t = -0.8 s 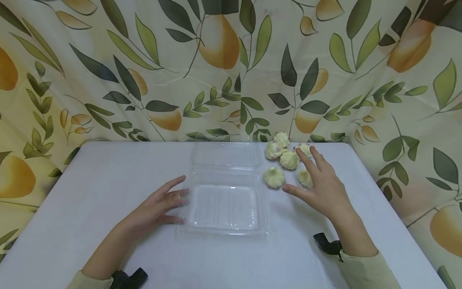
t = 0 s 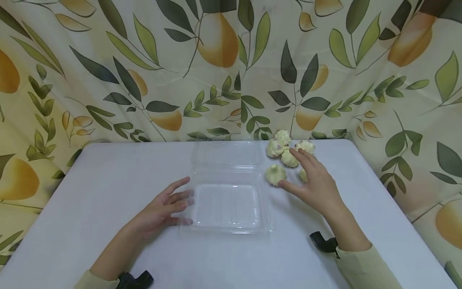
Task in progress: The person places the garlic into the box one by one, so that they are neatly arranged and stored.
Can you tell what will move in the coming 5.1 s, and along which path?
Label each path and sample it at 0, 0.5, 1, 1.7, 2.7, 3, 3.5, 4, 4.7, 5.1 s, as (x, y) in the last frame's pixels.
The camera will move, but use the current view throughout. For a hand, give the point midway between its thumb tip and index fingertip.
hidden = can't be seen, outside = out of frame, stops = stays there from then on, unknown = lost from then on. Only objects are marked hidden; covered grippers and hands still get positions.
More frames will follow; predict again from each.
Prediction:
white garlic bulb: (275, 175) (275, 175) (275, 175) (275, 175) (275, 175) (275, 179) (276, 177) (276, 170) (263, 174) (251, 183)
right hand: (291, 165) (290, 164) (285, 161) (283, 166) (280, 173) (280, 177) (283, 175) (284, 171) (270, 177) (259, 186)

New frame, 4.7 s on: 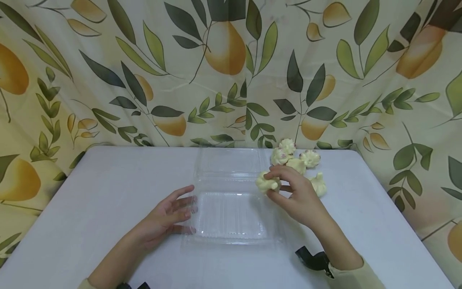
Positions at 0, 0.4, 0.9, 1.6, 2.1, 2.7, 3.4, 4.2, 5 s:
white garlic bulb: (268, 182) (255, 192) (243, 201) (219, 201) (218, 217) (214, 226) (211, 224) stops
right hand: (275, 186) (263, 195) (250, 205) (224, 203) (223, 216) (220, 223) (219, 214) (249, 186) (282, 165)

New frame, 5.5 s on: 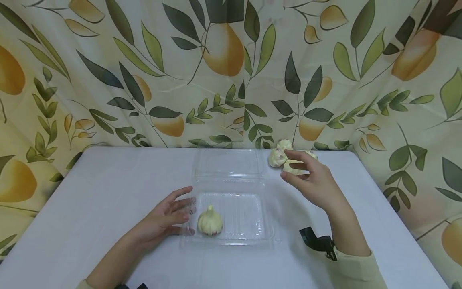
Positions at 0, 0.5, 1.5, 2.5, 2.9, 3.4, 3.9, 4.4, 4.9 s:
white garlic bulb: (311, 187) (311, 187) (311, 187) (311, 187) (311, 187) (311, 186) (309, 182) (302, 177) (295, 172)
right hand: (290, 162) (305, 159) (320, 159) (318, 169) (317, 174) (313, 177) (310, 176) (305, 171) (297, 171)

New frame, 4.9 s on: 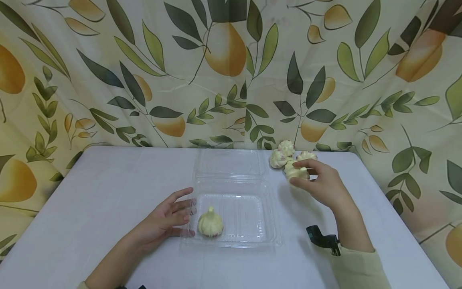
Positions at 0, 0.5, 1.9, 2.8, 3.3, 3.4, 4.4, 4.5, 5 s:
white garlic bulb: (297, 175) (286, 176) (256, 192) (245, 201) (235, 205) (233, 205) (214, 204) (214, 204) (211, 204)
right hand: (299, 172) (288, 174) (256, 191) (247, 202) (237, 207) (235, 207) (223, 200) (224, 200) (230, 209)

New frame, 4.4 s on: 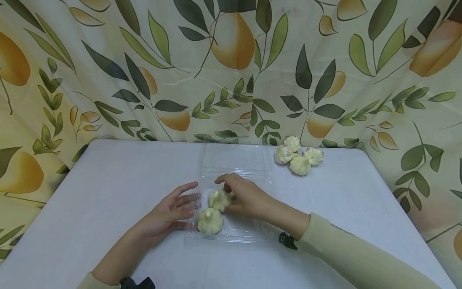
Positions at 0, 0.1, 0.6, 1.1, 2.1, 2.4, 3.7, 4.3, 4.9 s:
white garlic bulb: (300, 165) (300, 165) (300, 165) (300, 165) (300, 165) (300, 165) (295, 171) (293, 174) (290, 172)
right hand: (228, 196) (229, 196) (235, 205) (245, 191) (313, 158) (312, 158) (303, 170) (297, 174) (296, 171)

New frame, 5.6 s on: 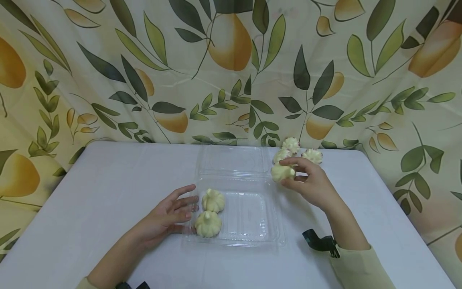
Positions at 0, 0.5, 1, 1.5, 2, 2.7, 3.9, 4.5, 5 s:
white garlic bulb: (282, 173) (276, 177) (267, 182) (263, 190) (256, 201) (244, 213) (235, 224) (235, 226) (238, 225)
right hand: (288, 172) (281, 177) (274, 184) (269, 193) (263, 202) (250, 214) (239, 227) (241, 226) (245, 222)

